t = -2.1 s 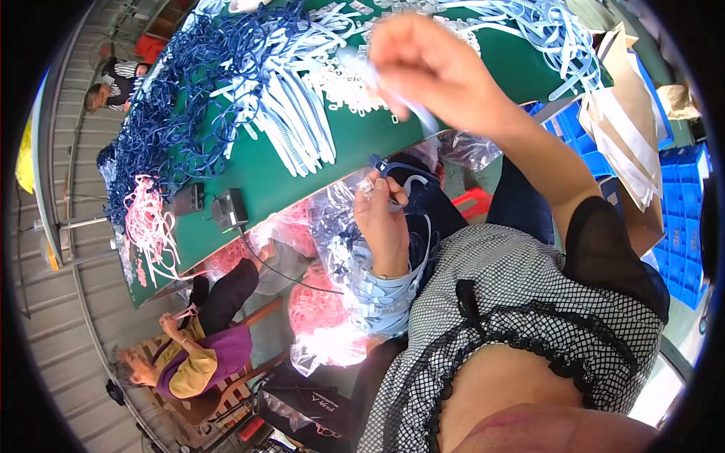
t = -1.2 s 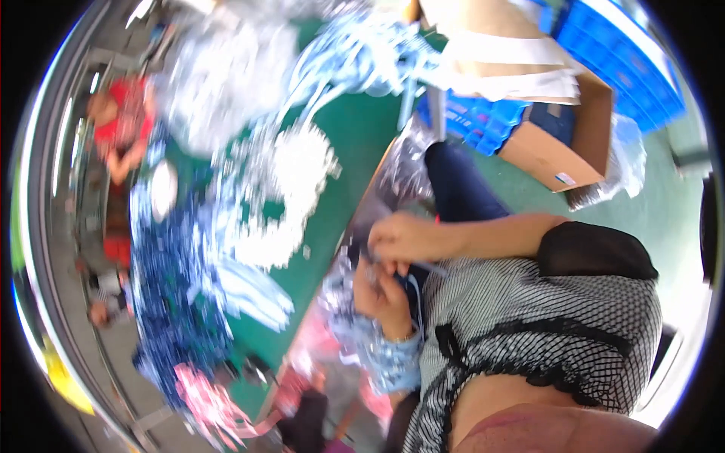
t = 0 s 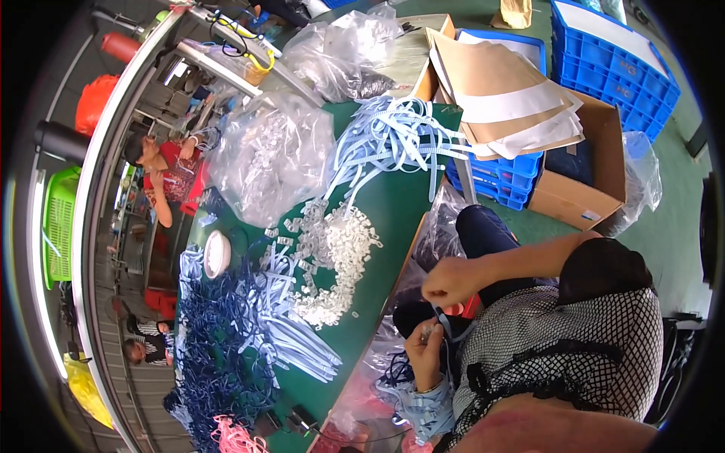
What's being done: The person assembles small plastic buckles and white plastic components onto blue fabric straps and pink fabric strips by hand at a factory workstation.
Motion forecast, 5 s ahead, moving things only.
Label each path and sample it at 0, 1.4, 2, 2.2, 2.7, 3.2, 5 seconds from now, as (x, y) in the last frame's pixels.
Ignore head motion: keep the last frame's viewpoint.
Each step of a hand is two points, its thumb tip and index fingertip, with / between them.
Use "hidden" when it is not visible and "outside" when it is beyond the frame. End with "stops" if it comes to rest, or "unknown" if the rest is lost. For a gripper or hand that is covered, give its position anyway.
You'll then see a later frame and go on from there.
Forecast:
light blue strap: (443, 320) (406, 264) (403, 295) (400, 308) (409, 316) (412, 314) (415, 315)
clear plastic buckle: (424, 336) (390, 328) (360, 330) (368, 337) (385, 338) (388, 336) (415, 323)
white plastic loop: hidden hidden (368, 313) (379, 319) (396, 321) (407, 318) hidden
left hand: (439, 329)/(439, 323) (395, 318)/(394, 312) (365, 318)/(367, 316) (373, 322)/(376, 316) (396, 326)/(393, 317) (399, 323)/(404, 321) (406, 325)/(407, 319)
right hand: (436, 305)/(437, 301) (404, 265)/(407, 267) (402, 296)/(401, 293) (399, 314)/(400, 308) (408, 320)/(408, 316) (415, 322)/(407, 313) (416, 315)/(415, 311)

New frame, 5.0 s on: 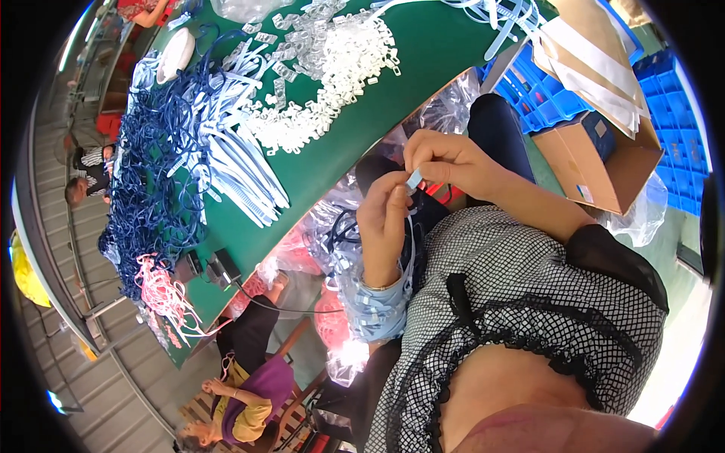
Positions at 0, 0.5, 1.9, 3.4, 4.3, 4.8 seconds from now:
clear plastic buckle: (408, 188) (398, 207) (396, 193) hidden hidden hidden
dark blue goggle frame: hidden hidden hidden hidden (288, 62) (339, 53)
small tangle of dark blue goggle frames: hidden hidden hidden hidden (267, 74) (293, 48)
bunch of dark blue goggle frames: hidden hidden hidden (204, 82) (216, 106) (213, 110)
left hand: (397, 186)/(399, 179) (391, 200)/(399, 202) (394, 191)/(397, 183) (326, 320)/(313, 314) (339, 228)/(343, 209) (358, 177)/(347, 148)
right hand: (422, 180)/(419, 173) (418, 199)/(411, 188) (414, 180)/(416, 176) (221, 65)/(207, 71) (304, 73)/(288, 64) (334, 15)/(325, 14)

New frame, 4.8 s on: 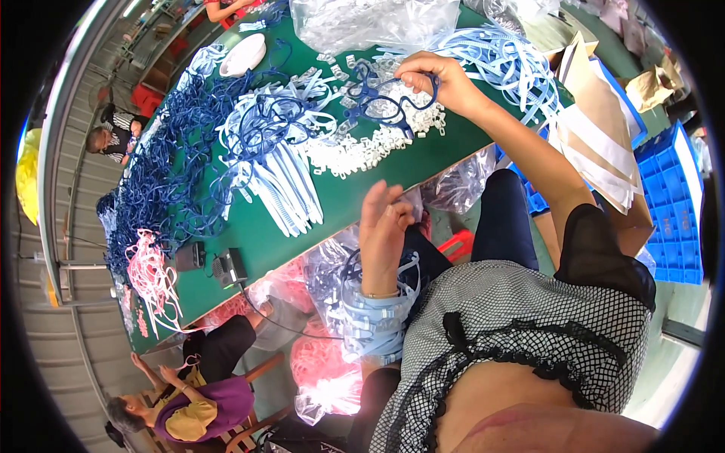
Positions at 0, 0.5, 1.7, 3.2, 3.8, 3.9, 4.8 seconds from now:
dark blue goggle frame: (399, 108) (387, 137) (424, 241) (459, 223) (432, 222) (425, 222) (424, 229)
small tangle of dark blue goggle frames: (365, 93) (352, 106) (371, 118) stops
light blue strap: hidden hidden hidden (500, 183) (449, 228) (453, 233) (461, 257)
left hand: (390, 210)/(385, 185) (380, 183)/(383, 170) (410, 246)/(414, 232) (434, 204)/(457, 202) (438, 225)/(443, 211) (424, 222)/(432, 206) (425, 234)/(425, 214)
right hand: (404, 77)/(396, 74) (409, 111)/(401, 103) (470, 79)/(466, 75) (485, 179)/(488, 172) (447, 225)/(443, 215) (447, 227)/(441, 218) (433, 227)/(431, 233)

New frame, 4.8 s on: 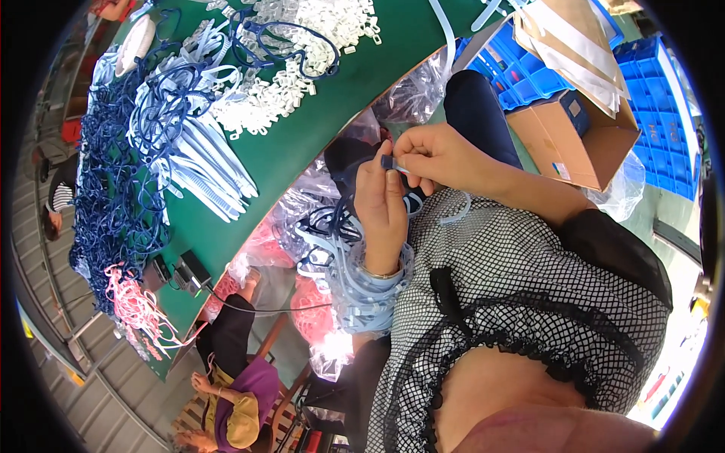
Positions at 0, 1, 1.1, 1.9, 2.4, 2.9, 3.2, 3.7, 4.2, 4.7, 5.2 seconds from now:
dark blue goggle frame: (389, 164) (423, 193) (418, 186) (393, 194) (390, 189) (380, 190) hidden hidden hidden hidden hidden
light blue strap: (444, 193) (420, 194) (416, 197) (387, 180) (379, 154) (351, 143) (347, 134) (337, 139) (337, 146) (351, 124) (330, 105)
white plastic loop: hidden hidden hidden hidden hidden hidden (290, 114) (319, 142) (330, 147) (334, 127) (336, 104)
left hand: (391, 171)/(385, 145) (417, 203)/(418, 193) (409, 205)/(411, 192) (382, 207)/(391, 194) (377, 188)/(384, 186) (293, 120)/(282, 112) (290, 124)/(284, 118) (317, 152)/(310, 141) (318, 150)/(317, 141) (316, 128)/(326, 134) (255, 81)/(247, 79)
right hand: (400, 161)/(399, 168) (418, 156)/(418, 156) (407, 133)/(407, 132) (377, 156)/(376, 157) (357, 137)/(348, 133) (351, 140)/(347, 139) (349, 129)/(344, 128) (341, 130)/(335, 127) (344, 144)/(336, 134) (337, 139)/(329, 124) (335, 113)/(331, 103)

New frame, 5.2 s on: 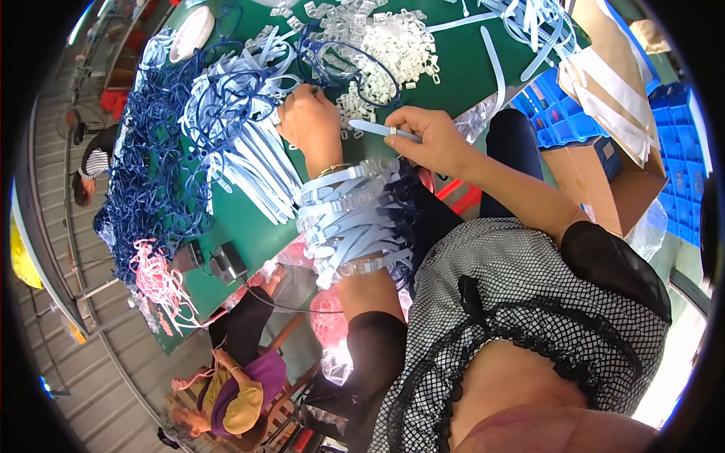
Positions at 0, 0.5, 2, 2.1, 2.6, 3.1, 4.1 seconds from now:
light blue strap: (387, 131) (387, 126) (399, 199) (398, 198) (408, 192) (412, 208) (408, 221)
white plastic loop: (393, 131) (400, 128) hidden hidden hidden (403, 212) (401, 225)
clear plastic buckle: hidden hidden (391, 206) (389, 207) (398, 197) (396, 220) (391, 244)
left hand: (317, 94)/(309, 90) (315, 117)/(319, 113) (376, 211)/(393, 206) (376, 212)/(391, 207) (395, 206)/(393, 205) (386, 215)/(389, 201) (382, 237)/(389, 237)
right hand: (391, 139)/(388, 129) (396, 137)/(389, 128) (409, 189)/(401, 196) (406, 193)/(399, 195) (407, 194)/(407, 188) (409, 214)/(406, 206) (409, 228)/(404, 223)

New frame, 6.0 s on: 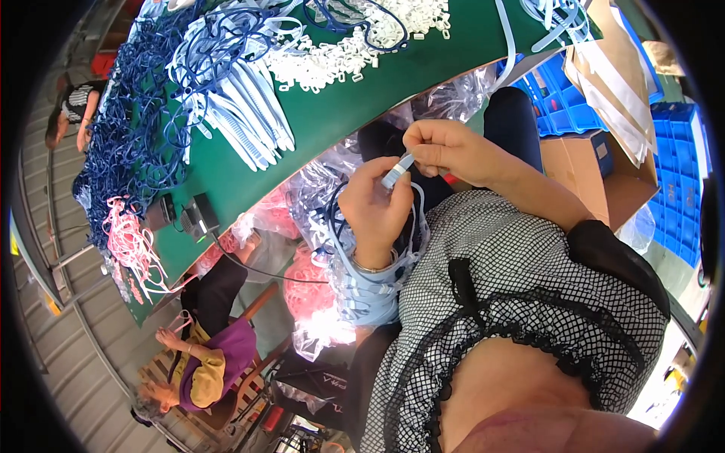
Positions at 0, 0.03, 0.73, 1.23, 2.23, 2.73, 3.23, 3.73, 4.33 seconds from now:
dark blue goggle frame: hidden hidden hidden hidden (428, 156) (387, 183) (361, 164) (357, 165) (325, 173)
light blue strap: (400, 169) (400, 169) (409, 167) (413, 166) (369, 176) hidden hidden hidden hidden
white plastic loop: (400, 169) (398, 169) (404, 172) (410, 168) (331, 194) hidden hidden hidden hidden
clear plastic buckle: (389, 181) (388, 182) (394, 179) (388, 182) (312, 204) hidden hidden hidden hidden
light blue strap: hidden hidden hidden hidden hidden hidden hidden (272, 112) (353, 176)
left hand: (405, 173)/(393, 159) (405, 174)/(393, 162) (389, 178)/(367, 148) (381, 187)/(391, 187) (299, 210)/(297, 203) (373, 169)/(378, 157) (342, 194)/(332, 165) (330, 190)/(333, 166) (328, 192)/(327, 177)
right hand: (412, 152)/(414, 156) (412, 152)/(414, 156) (407, 187)/(399, 168) (415, 180)/(406, 163) (413, 171)/(406, 159) (397, 278)/(387, 266) (276, 106)/(268, 108) (280, 123)/(270, 122) (358, 177)/(348, 170)

